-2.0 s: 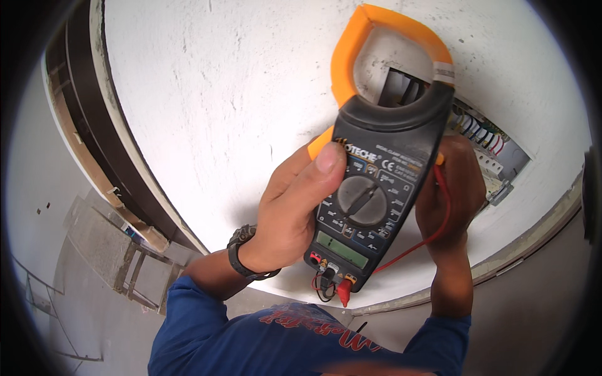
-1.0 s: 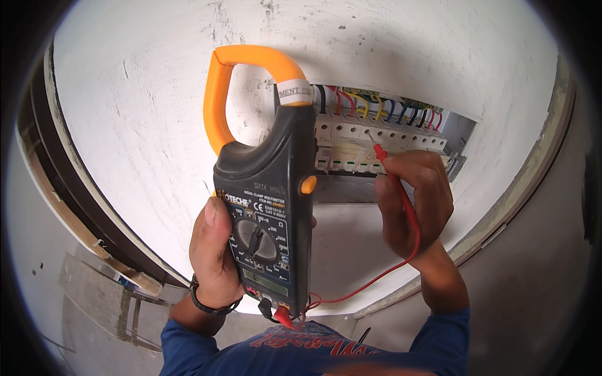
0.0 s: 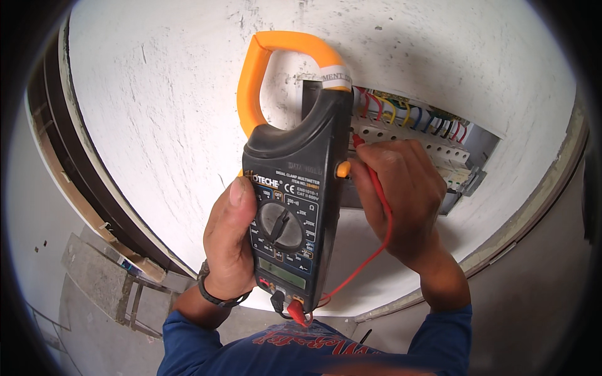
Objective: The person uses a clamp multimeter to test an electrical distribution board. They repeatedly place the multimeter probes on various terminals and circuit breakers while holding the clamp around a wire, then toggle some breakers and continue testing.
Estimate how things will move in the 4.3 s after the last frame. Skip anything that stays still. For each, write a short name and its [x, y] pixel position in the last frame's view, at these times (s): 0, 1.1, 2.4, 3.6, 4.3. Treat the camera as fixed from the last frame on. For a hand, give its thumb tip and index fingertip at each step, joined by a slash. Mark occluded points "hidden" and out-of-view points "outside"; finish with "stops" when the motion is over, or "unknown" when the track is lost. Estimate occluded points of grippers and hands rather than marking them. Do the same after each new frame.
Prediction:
black and orange clamp multimeter: [292, 174] [291, 189] [358, 178] [370, 179] [378, 190]
red test probe: [371, 169] [402, 185] [421, 179] [421, 184] [444, 180]
left hand: [215, 177]/[291, 172] [216, 194]/[300, 183] [287, 167]/[354, 173] [318, 165]/[363, 171] [313, 189]/[366, 186]
right hand: [351, 165]/[365, 155] [384, 187]/[401, 177] [400, 171]/[417, 166] [400, 172]/[417, 168] [429, 183]/[445, 179]

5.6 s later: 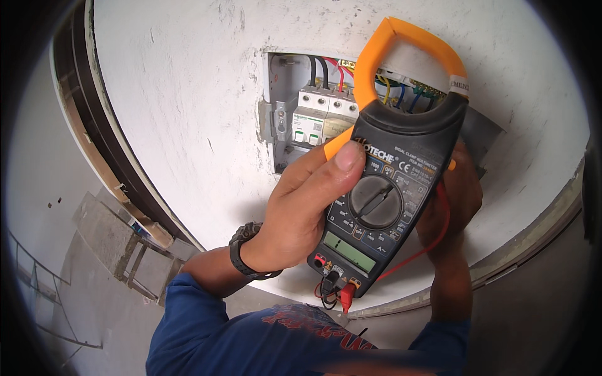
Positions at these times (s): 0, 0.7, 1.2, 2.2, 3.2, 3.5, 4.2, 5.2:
black and orange clamp multimeter: [395, 160] [349, 163] [386, 165] [420, 171] [412, 172] [417, 169] [424, 170] [301, 296]
red test probe: [440, 190] [440, 176] [447, 184] [459, 198] [468, 191] [465, 195] [468, 197] hidden
left hand: [350, 141]/[389, 142] [274, 144]/[342, 158] [318, 140]/[377, 162] [384, 148]/[415, 149] [356, 144]/[401, 169] [362, 141]/[408, 168] [373, 141]/[413, 170] [268, 287]/[297, 283]
right hand: [411, 157]/[425, 150] [418, 181]/[440, 167] [426, 175]/[446, 169] [430, 164]/[446, 156] [449, 176]/[468, 172] [442, 173]/[463, 169] [448, 172]/[466, 169] [332, 312]/[324, 309]

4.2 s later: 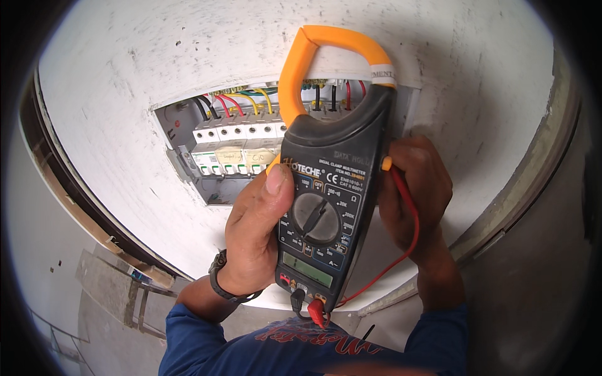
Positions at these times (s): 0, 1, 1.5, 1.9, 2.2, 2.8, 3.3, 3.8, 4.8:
black and orange clamp multimeter: [329, 167] [271, 311] [255, 353] outside outside [204, 354] [183, 340] [186, 340] [197, 334]
red test probe: [398, 180] hidden hidden hidden hidden [216, 375] hidden hidden [213, 357]
left hand: [247, 160]/[329, 168] [238, 307]/[268, 299] [237, 340]/[265, 344] [238, 374]/outside outside [192, 341]/[212, 352] [174, 328]/[189, 338] [178, 329]/[193, 336] [184, 324]/[202, 329]
right hand: [367, 159]/[382, 150] [313, 320]/[307, 318] [274, 364]/[267, 358] outside outside [212, 375]/outside [183, 356]/[192, 357] [183, 356]/[193, 353] [238, 353]/[248, 344]

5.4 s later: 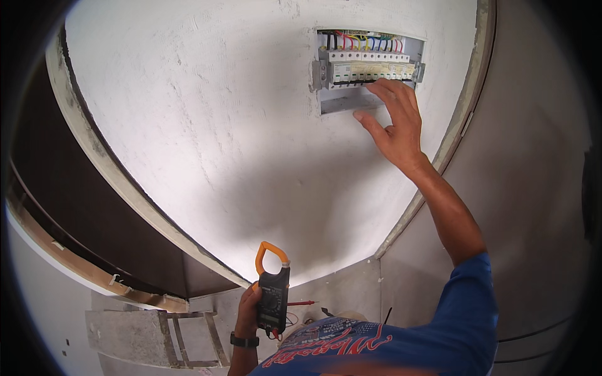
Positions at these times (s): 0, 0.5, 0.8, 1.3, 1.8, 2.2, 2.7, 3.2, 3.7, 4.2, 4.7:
black and orange clamp multimeter: [273, 290] [274, 283] [285, 272] [285, 270] [289, 265] [296, 258] [291, 259] [295, 258] [295, 259] [302, 253] [299, 254]
red test probe: [300, 303] [304, 293] [316, 279] [317, 275] [322, 274] [326, 267] [323, 268] [325, 268] [325, 269] [331, 264] [329, 265]
left hand: [256, 288]/[273, 281] [256, 281]/[273, 276] [267, 270]/[283, 264] [267, 271]/[282, 263] [273, 264]/[287, 259] [278, 255]/[293, 252] [274, 256]/[288, 253] [277, 254]/[291, 251] [277, 255]/[291, 251] [286, 247]/[298, 245] [284, 249]/[296, 246]
right hand: [358, 113]/[369, 87] [341, 90]/[342, 61] [338, 88]/[340, 66] [338, 82]/[342, 67] [352, 89]/[353, 58] [353, 89]/[355, 63] [357, 88]/[359, 65] [366, 90]/[368, 64] [370, 92]/[372, 67] [376, 85]/[379, 68] [385, 89]/[389, 64]

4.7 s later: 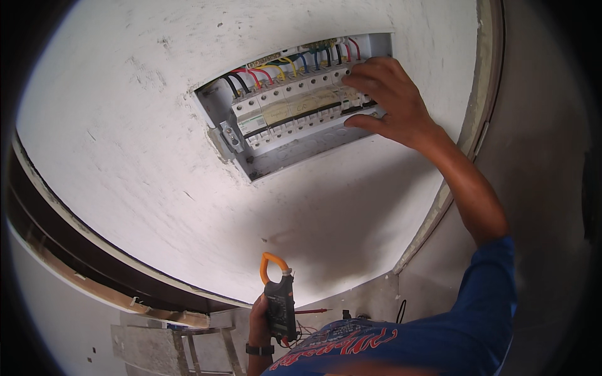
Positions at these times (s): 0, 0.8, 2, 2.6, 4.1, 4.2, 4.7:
black and orange clamp multimeter: [279, 299] [284, 296] [284, 293] [292, 293] [257, 212] stops
red test probe: [310, 311] [315, 310] [316, 309] [321, 295] [305, 167] [304, 167] [295, 163]
left hand: [261, 296]/[278, 289] [266, 293]/[283, 287] [259, 295]/[280, 285] [273, 302]/[283, 283] [224, 242]/[247, 210] stops
right hand: [349, 117]/[345, 82] [365, 114]/[361, 81] [317, 306]/[311, 288] [324, 303]/[322, 286] [313, 210]/[302, 187] [312, 208]/[301, 186] [309, 199]/[297, 177]

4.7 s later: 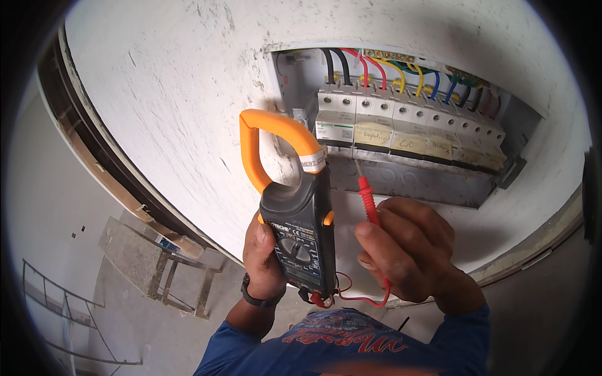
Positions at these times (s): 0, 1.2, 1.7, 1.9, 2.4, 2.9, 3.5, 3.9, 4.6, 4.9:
black and orange clamp multimeter: [295, 207] [328, 202] [320, 202] [329, 198] [329, 200] [329, 197] [341, 230] [358, 224] [364, 214] [358, 210]
red test probe: [368, 201] [383, 181] [360, 107] [363, 102] [364, 99] [390, 142] [382, 146] [382, 138] [398, 116] [404, 107]
black test probe: hidden [327, 172] hidden hidden hidden hidden [348, 199] [350, 187] [347, 175] hidden
left hand: [247, 226]/[285, 202] [271, 231]/[318, 193] [276, 212]/[322, 175] [284, 200]/[331, 177] [280, 196]/[331, 176] [281, 201]/[326, 173] [288, 253]/[333, 213] [310, 251]/[348, 212] [320, 239]/[354, 205] [314, 223]/[356, 193]
right hand: [359, 245]/[361, 224] [356, 163]/[351, 141] [380, 141]/[376, 114] [385, 136]/[382, 109] [385, 133]/[385, 106] [371, 141]/[367, 118] [383, 187]/[383, 159] [391, 187]/[393, 155] [399, 164]/[397, 136] [431, 138]/[421, 108]

